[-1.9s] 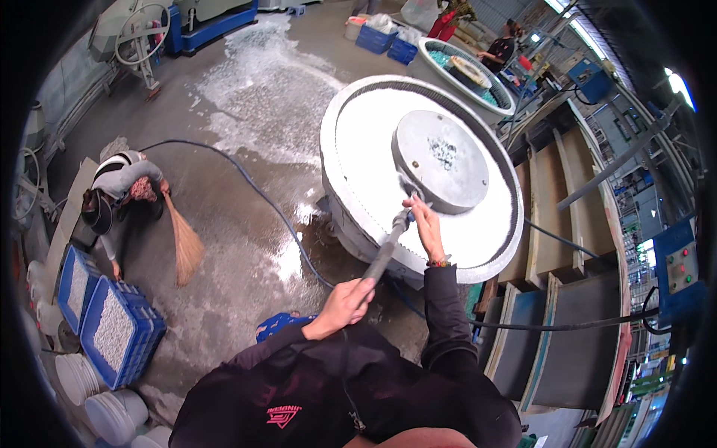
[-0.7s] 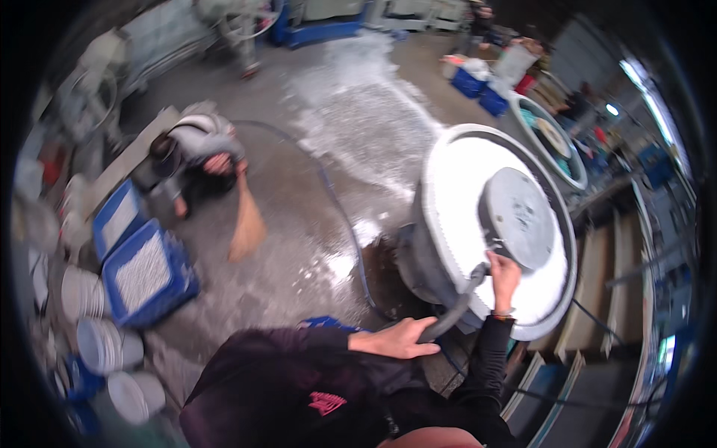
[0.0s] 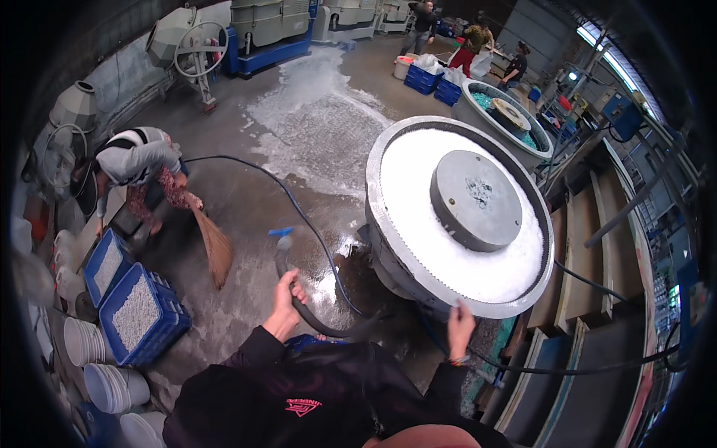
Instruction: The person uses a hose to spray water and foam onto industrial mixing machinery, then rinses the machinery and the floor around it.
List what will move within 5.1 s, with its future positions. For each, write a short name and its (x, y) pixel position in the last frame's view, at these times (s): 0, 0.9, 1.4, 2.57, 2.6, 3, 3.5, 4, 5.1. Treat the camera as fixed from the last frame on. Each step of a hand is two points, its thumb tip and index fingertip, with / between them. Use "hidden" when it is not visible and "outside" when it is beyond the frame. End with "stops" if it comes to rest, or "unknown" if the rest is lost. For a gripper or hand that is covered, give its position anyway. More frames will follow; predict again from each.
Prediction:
grey hose with blue valve: (287, 282) (374, 276) (312, 254) (301, 170) (307, 162) (306, 170) (300, 99) (292, 130) (370, 338)
left hand: (294, 270)/(292, 281) (380, 298)/(385, 299) (277, 286)/(278, 286) (259, 166)/(274, 157) (272, 152)/(288, 146) (287, 60)/(314, 52) (280, 137)/(287, 140) (307, 110)/(312, 113) (450, 321)/(450, 310)
right hand: (456, 307)/(459, 301) (362, 338)/(357, 335) (297, 308)/(293, 286) (287, 189)/(286, 198) (287, 185)/(286, 193) (293, 180)/(293, 189) (288, 103)/(288, 107) (278, 131)/(275, 140) (321, 330)/(334, 330)

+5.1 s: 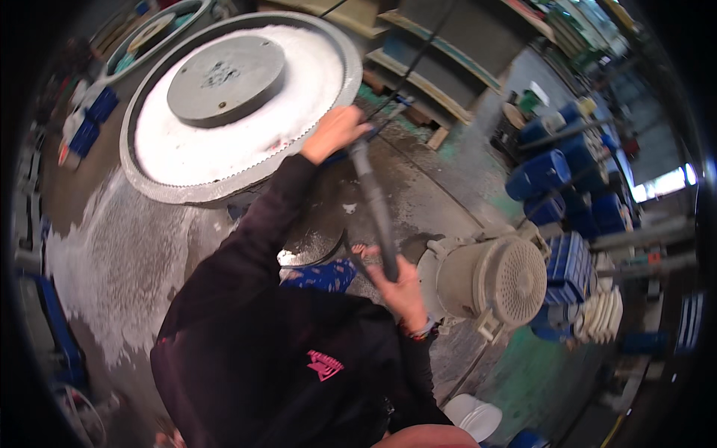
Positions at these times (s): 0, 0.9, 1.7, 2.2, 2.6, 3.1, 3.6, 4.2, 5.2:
grey hose with blue valve: (379, 213) (452, 87) (395, 30) (338, 34) (336, 31) (331, 26) (319, 33) (318, 23) (300, 18)
left hand: (369, 128)/(356, 126) (412, 75)/(408, 78) (376, 48)/(370, 50) (383, 71)/(383, 75) (383, 67)/(381, 71) (404, 87)/(403, 93) (392, 51)/(395, 56) (375, 37)/(365, 39) (389, 39)/(388, 44)
right hand: (372, 265)/(373, 251) (473, 84)/(469, 89) (407, 34)/(409, 38) (346, 32)/(348, 37) (343, 29)/(348, 33) (338, 24)/(341, 29) (328, 33)/(331, 34) (328, 26)/(334, 26) (308, 21)/(314, 22)

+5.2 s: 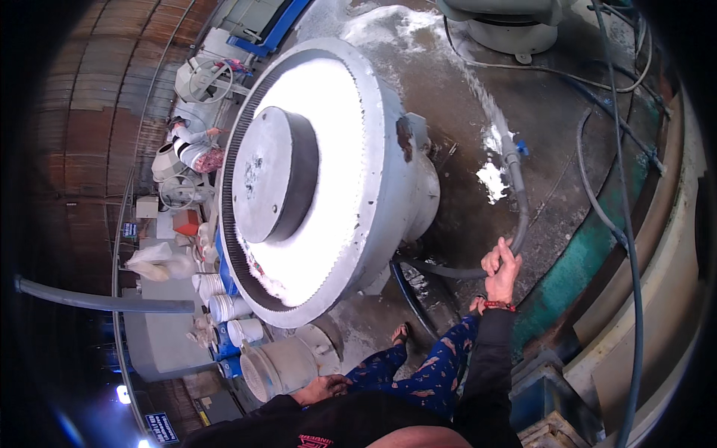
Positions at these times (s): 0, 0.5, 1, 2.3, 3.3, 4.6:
grey hose with blue valve: (523, 211) (492, 250) (376, 330) (279, 321) (229, 256) (216, 217)
left hand: (345, 388)/(350, 384) (329, 382)/(334, 378) (281, 367)/(283, 363) (270, 363)/(273, 361) (223, 306)/(226, 305) (206, 221)/(207, 220)
right hand: (505, 237)/(505, 253) (477, 272)/(472, 288) (404, 344)/(397, 352) (278, 317)/(278, 326) (229, 256)/(231, 261) (218, 222)/(217, 229)

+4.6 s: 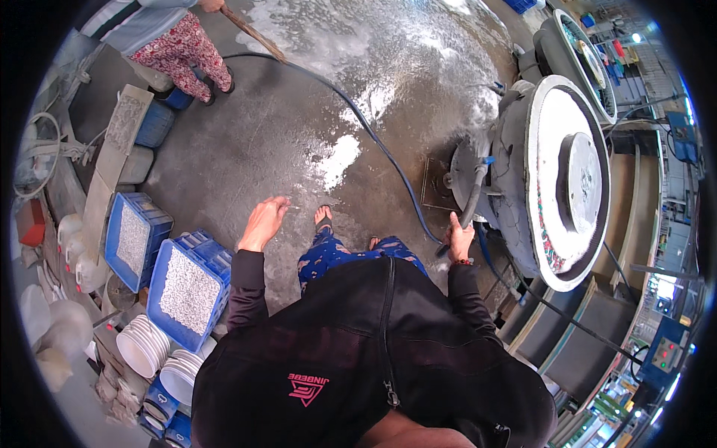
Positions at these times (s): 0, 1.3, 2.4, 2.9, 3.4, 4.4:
grey hose with blue valve: (472, 204) (437, 159) (490, 168) (487, 138) (470, 124) (360, 143)
left hand: (285, 208)/(286, 203) (293, 189)/(294, 186) (418, 212)/(419, 202) (396, 174)/(398, 177) (391, 169)/(386, 172) (339, 230)/(334, 225)
right hand: (453, 213)/(456, 228) (423, 178)/(427, 186) (480, 180)/(485, 192) (468, 164)/(476, 174) (459, 153)/(467, 162) (376, 157)/(387, 155)

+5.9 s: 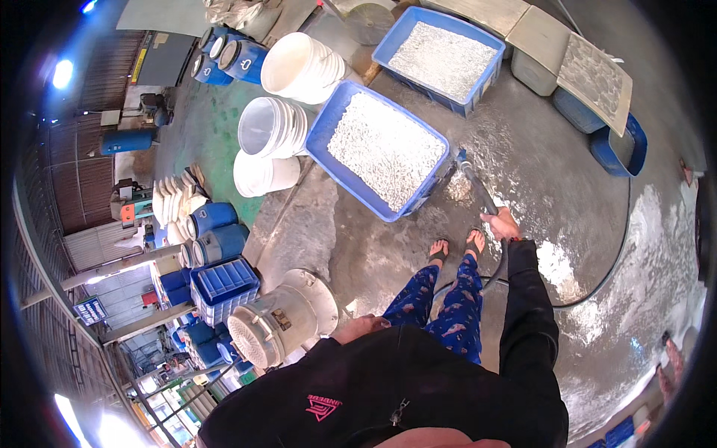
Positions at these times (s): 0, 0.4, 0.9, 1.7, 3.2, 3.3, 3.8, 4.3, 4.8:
grey hose with blue valve: (484, 195) (479, 163) (475, 153) (489, 174) (493, 163) (505, 172) (483, 169) (540, 203) (536, 225)
left hand: (381, 331)/(387, 326) (398, 337)/(403, 331) (397, 345)/(400, 334) (399, 337)/(401, 329) (402, 348)/(406, 340) (402, 347)/(406, 338) (404, 338)/(405, 330) (404, 319)/(408, 314) (395, 290)/(402, 287)
right hand: (484, 217)/(493, 221) (479, 184)/(491, 185) (473, 172)/(485, 175) (487, 188)/(499, 193) (491, 176)/(501, 181) (500, 184)/(509, 192) (480, 187)/(490, 192) (532, 214)/(538, 222) (525, 238)/(533, 252)

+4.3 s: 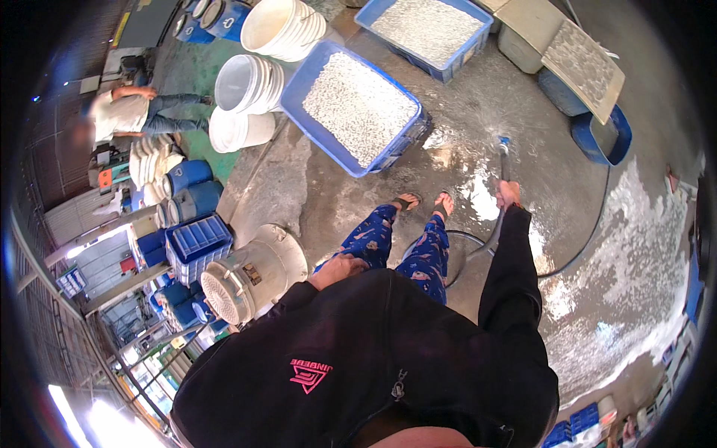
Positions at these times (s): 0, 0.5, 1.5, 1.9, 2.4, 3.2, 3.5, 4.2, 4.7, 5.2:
grey hose with blue valve: (505, 170) (498, 190) (418, 402) (389, 411) (409, 418) (455, 437) (460, 440) (440, 447) outside outside
left hand: (362, 271)/(366, 267) (354, 243)/(361, 240) (398, 258)/(402, 259) (390, 366)/(398, 367) (386, 400)/(394, 393) (448, 436)/(452, 431) (455, 441)/(457, 436) (436, 446)/(435, 441) outside/(426, 446) outside/(443, 446)
right hand: (496, 180)/(502, 188) (486, 202)/(493, 216) (411, 391)/(399, 398) (388, 402)/(379, 400) (407, 421)/(399, 413) (365, 409)/(371, 402) (353, 424)/(353, 423) (363, 440)/(366, 441) (375, 441)/(378, 445) (394, 443)/(399, 446)

